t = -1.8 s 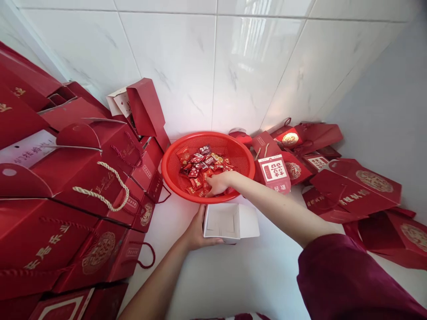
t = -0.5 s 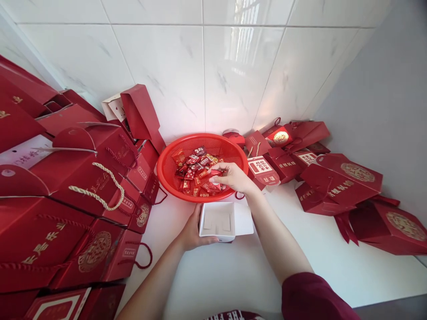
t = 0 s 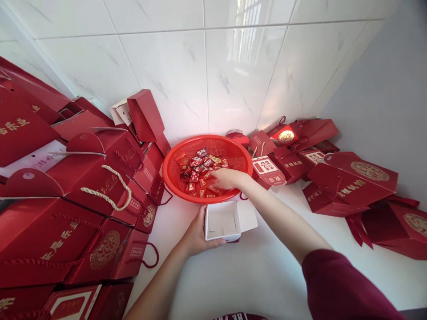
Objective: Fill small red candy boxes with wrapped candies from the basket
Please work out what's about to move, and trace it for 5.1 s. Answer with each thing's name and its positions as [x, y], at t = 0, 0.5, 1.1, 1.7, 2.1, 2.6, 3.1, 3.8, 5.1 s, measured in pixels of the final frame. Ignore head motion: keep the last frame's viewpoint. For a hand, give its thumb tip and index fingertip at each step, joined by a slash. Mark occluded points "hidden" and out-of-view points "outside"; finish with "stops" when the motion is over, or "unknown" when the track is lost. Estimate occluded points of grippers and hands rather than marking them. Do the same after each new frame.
red candy box with white interior and slotted handles: [223, 221] [223, 222] [225, 239] stops
large red snack packet with gold lettering: hidden hidden [224, 181] [222, 184] [220, 182] [213, 184] [212, 187] [215, 179] [223, 183]
left hand: [225, 244]/[215, 205] [226, 244]/[215, 204] [205, 198]/[200, 204] [218, 189]/[218, 196] [221, 192]/[220, 196] [213, 190]/[217, 183] [214, 193]/[208, 205] [218, 190]/[215, 205] [227, 201]/[217, 217]

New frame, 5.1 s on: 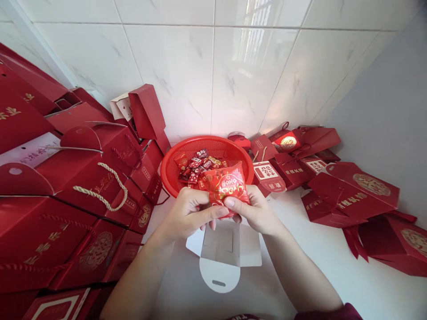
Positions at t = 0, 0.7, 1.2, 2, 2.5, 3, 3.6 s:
large red snack packet with gold lettering: [225, 188] [227, 196] [219, 202] [221, 189] [227, 191] [221, 195] [235, 217]
left hand: [228, 208]/[216, 224] [222, 205]/[222, 205] [220, 199]/[225, 193] [223, 201]/[221, 203] [233, 205]/[229, 200] [234, 207]/[231, 201] [211, 231]/[205, 212]
right hand: [227, 199]/[225, 212] [236, 186]/[227, 197] [225, 202]/[221, 205] [236, 191]/[225, 188] [237, 185]/[242, 169] [229, 198]/[231, 184] [247, 212]/[233, 202]

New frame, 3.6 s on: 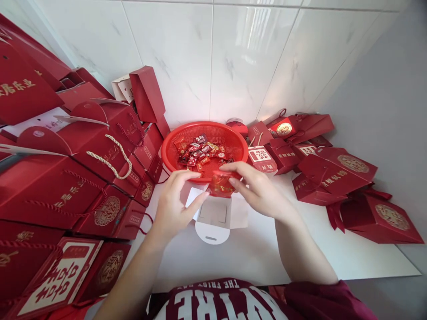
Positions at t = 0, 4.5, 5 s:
large red snack packet with gold lettering: [223, 183] [218, 209] [218, 209]
left hand: [202, 194]/[198, 179] [193, 213]/[195, 202] [220, 175]/[215, 180]
right hand: [234, 180]/[222, 171] [218, 175]/[220, 171] [222, 178]/[228, 164]

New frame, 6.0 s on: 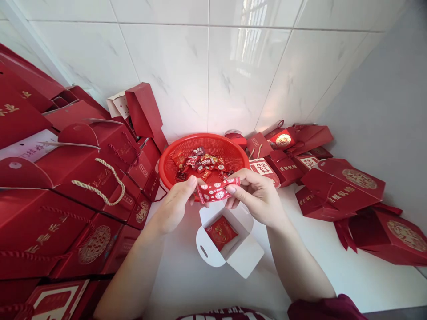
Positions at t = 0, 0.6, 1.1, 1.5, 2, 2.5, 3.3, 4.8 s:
red candy packet with white polka dots: [218, 190] [214, 200] [221, 204] [218, 199] [230, 196] [221, 234] hidden [224, 245]
left hand: [196, 176]/[206, 201] [217, 207]/[217, 200] [217, 202]/[210, 210] [216, 200]/[216, 201] [212, 192]/[213, 201] [212, 208]/[209, 207] [208, 209]/[205, 216] [205, 204]/[199, 213]
right hand: [228, 188]/[227, 189] [216, 216]/[206, 191] [219, 209]/[206, 179] [218, 208]/[208, 188] [233, 203]/[225, 193] [228, 243]/[225, 236] [219, 240]/[221, 242] [226, 199]/[212, 186]

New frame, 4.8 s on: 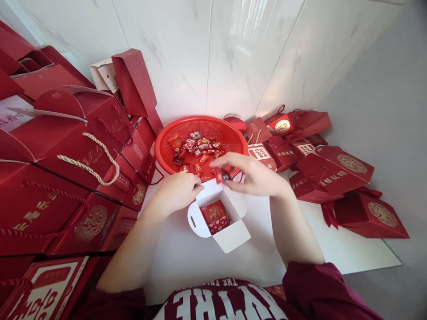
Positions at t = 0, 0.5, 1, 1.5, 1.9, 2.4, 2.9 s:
red candy box with white interior and slotted handles: [217, 214] [217, 216] [219, 220] [216, 217] [216, 216] [216, 220] [211, 237]
small dark red wrapped candy: [223, 175] [213, 219] [213, 219] hidden hidden hidden hidden
left hand: [203, 186]/[196, 195] [204, 186]/[194, 198] [202, 214]/[206, 192] [197, 248]/[212, 211] [203, 221]/[202, 198] [203, 221]/[207, 200] [212, 268]/[216, 231]
right hand: [225, 180]/[211, 167] [258, 197]/[254, 196] [239, 247]/[245, 213] [222, 257]/[223, 223] [228, 227]/[243, 198] [227, 229]/[222, 216] [227, 234]/[219, 235]

